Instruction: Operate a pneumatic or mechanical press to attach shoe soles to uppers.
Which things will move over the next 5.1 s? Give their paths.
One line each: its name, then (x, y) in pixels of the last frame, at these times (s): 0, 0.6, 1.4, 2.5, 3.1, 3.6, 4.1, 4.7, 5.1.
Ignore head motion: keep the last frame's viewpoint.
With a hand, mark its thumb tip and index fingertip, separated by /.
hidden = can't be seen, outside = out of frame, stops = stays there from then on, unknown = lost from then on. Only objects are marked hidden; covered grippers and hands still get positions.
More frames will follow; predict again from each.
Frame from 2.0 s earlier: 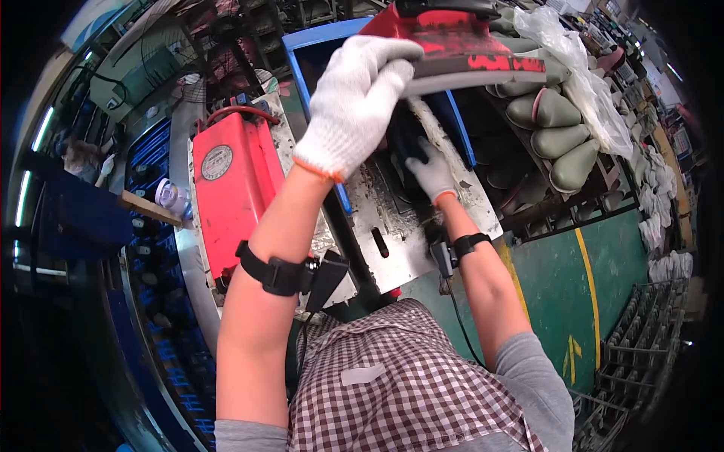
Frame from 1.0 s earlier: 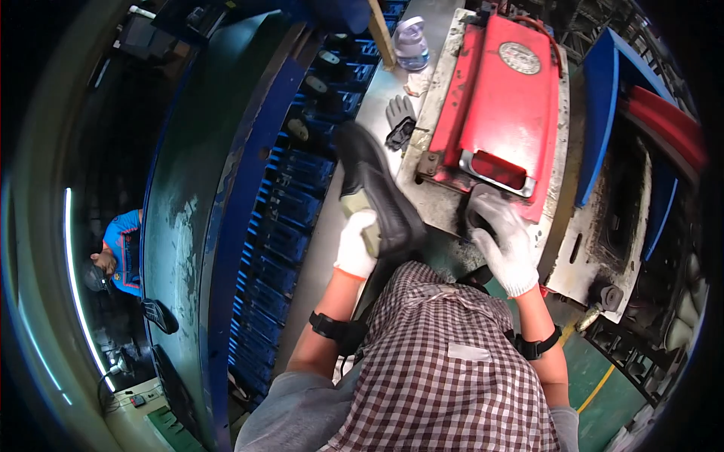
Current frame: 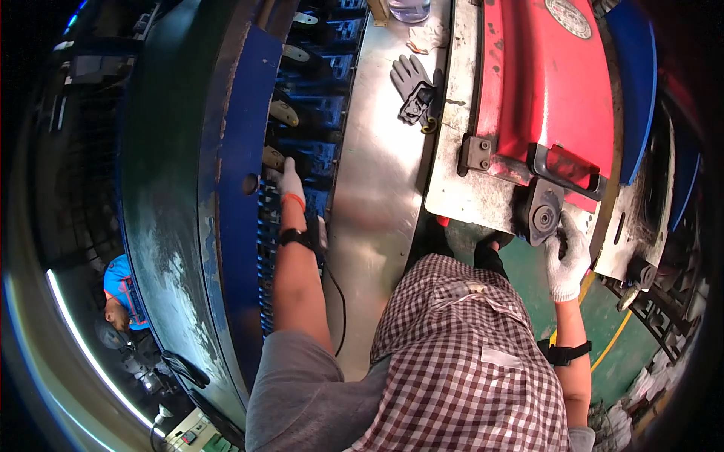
black shoe on a last: hidden hidden hidden hidden hidden hidden hidden (264, 296) (312, 280)
left hand: (289, 158)/(268, 169) (358, 215)/(326, 201) (355, 210)/(323, 199) (353, 209)/(323, 201) (354, 209)/(323, 201) (354, 209)/(324, 201) (280, 259)/(281, 275) (257, 284)/(265, 279) (303, 294)/(314, 277)
right hand: (555, 239)/(565, 212) (551, 231)/(563, 207) (547, 227)/(554, 226) (541, 229)/(550, 220) (541, 228)/(550, 220) (542, 227)/(550, 222) (545, 232)/(553, 227) (546, 236)/(554, 232) (544, 239)/(553, 232)

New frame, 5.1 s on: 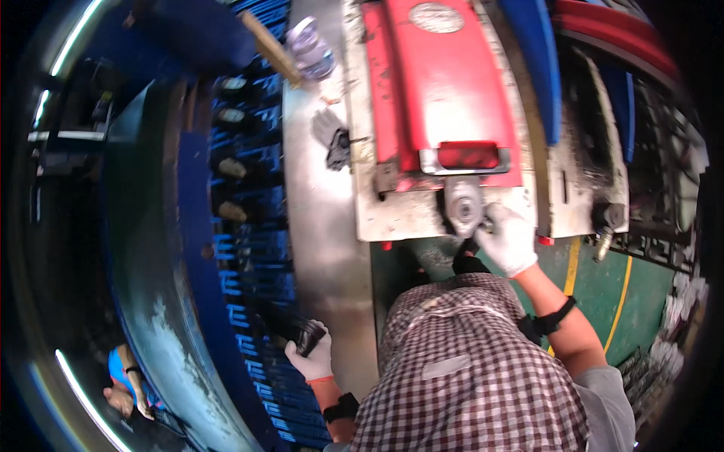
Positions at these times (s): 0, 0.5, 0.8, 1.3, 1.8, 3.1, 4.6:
black shoe on a last: (292, 329) (526, 142) (599, 116) (588, 103) (590, 130) hidden hidden
red press lid: (617, 36) (617, 36) (617, 36) (623, 47) (630, 83) (603, 105) (603, 105)
left hand: (286, 342)/(294, 326) (502, 230)/(490, 177) (610, 135)/(574, 72) unknown
right hand: (480, 227)/(486, 218) (533, 228)/(535, 167) (591, 137)/(603, 116) (578, 136)/(588, 111) (611, 149)/(617, 140) (602, 231)/(603, 231) (447, 229)/(446, 207)

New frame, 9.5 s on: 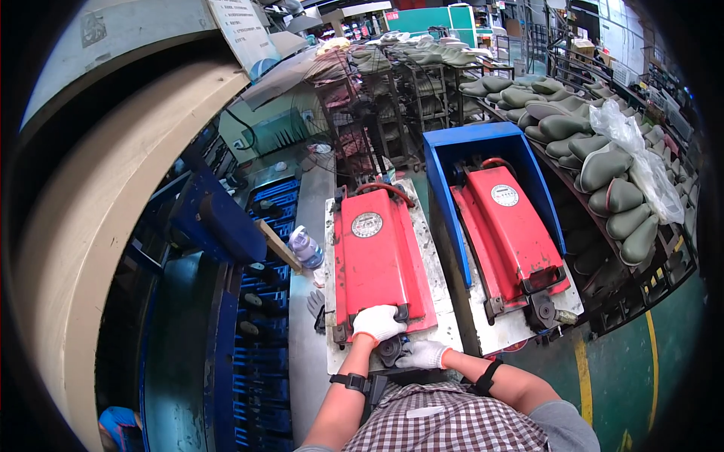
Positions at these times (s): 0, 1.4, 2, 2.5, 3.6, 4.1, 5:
black shoe on a last: hidden hidden hidden hidden (306, 321) (262, 373) (253, 352)
red press lid: (376, 259) (376, 259) (376, 259) (372, 254) (369, 203) stops
left hand: (404, 327)/(395, 320) (412, 328)/(394, 320) (412, 327)/(394, 319) (404, 308)/(387, 305) (320, 342)/(338, 330) (274, 375)/(274, 377) (238, 423)/(244, 421)
right hand: (396, 364)/(402, 354) (393, 363)/(398, 361) (386, 390)/(398, 396) (381, 369)/(387, 374) (351, 331)/(350, 308) (377, 344)/(373, 334) (387, 344)/(383, 338)

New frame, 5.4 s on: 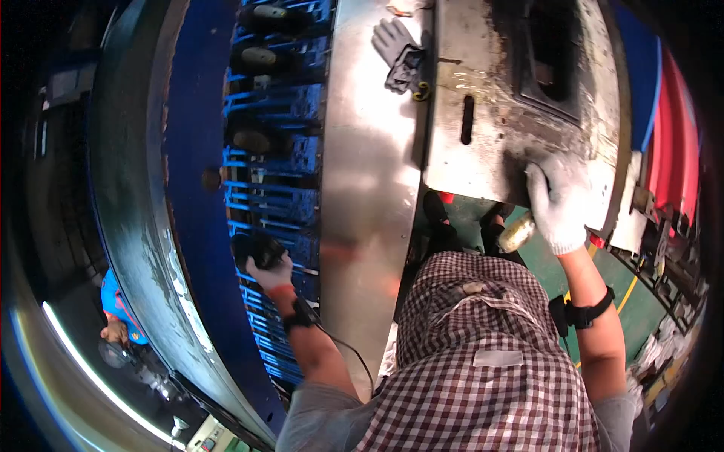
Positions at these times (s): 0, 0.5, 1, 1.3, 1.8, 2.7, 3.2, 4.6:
black shoe on a last: (259, 249) (533, 136) (616, 51) (621, 50) (677, 150) hidden hidden hidden
red press lid: hidden hidden hidden hidden (637, 45) (552, 24) (562, 41) (562, 41)
metal press latch with lever: (528, 190) (528, 190) (528, 190) (528, 190) (528, 190) (544, 185) (557, 182) (557, 182)
left hand: (250, 255)/(259, 245) (401, 194)/(420, 140) (630, 149)/(565, 14) unknown
right hand: (535, 170)/(535, 160) (479, 191)/(489, 110) (526, 41)/(552, 18) (520, 52)/(551, 26) (564, 210)/(563, 206) (548, 228)/(528, 226) (662, 234)/(664, 229) (666, 153)/(670, 141)

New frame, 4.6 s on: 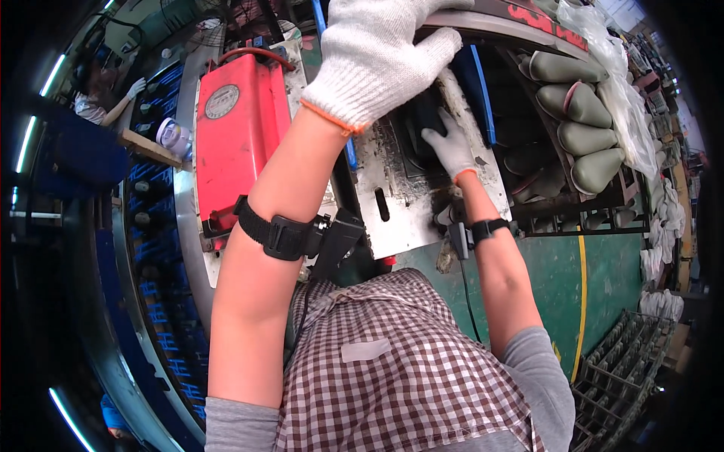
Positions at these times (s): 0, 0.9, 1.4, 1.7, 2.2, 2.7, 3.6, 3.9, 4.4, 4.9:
black shoe on a last: (423, 127) (159, 289) (161, 303) (161, 296) (154, 301) stops
red press lid: (486, 17) (355, 27) stops
left hand: (438, 38)/outside (201, 297)/(206, 281) (172, 300)/(174, 303) (177, 300)/(170, 310) (234, 310)/(211, 305) (240, 308)/(210, 297) (242, 302)/(209, 291) unknown
right hand: (422, 128)/(434, 110) (270, 262)/(257, 239) (298, 261)/(283, 249) (303, 259)/(289, 245) (301, 260)/(301, 247) stops

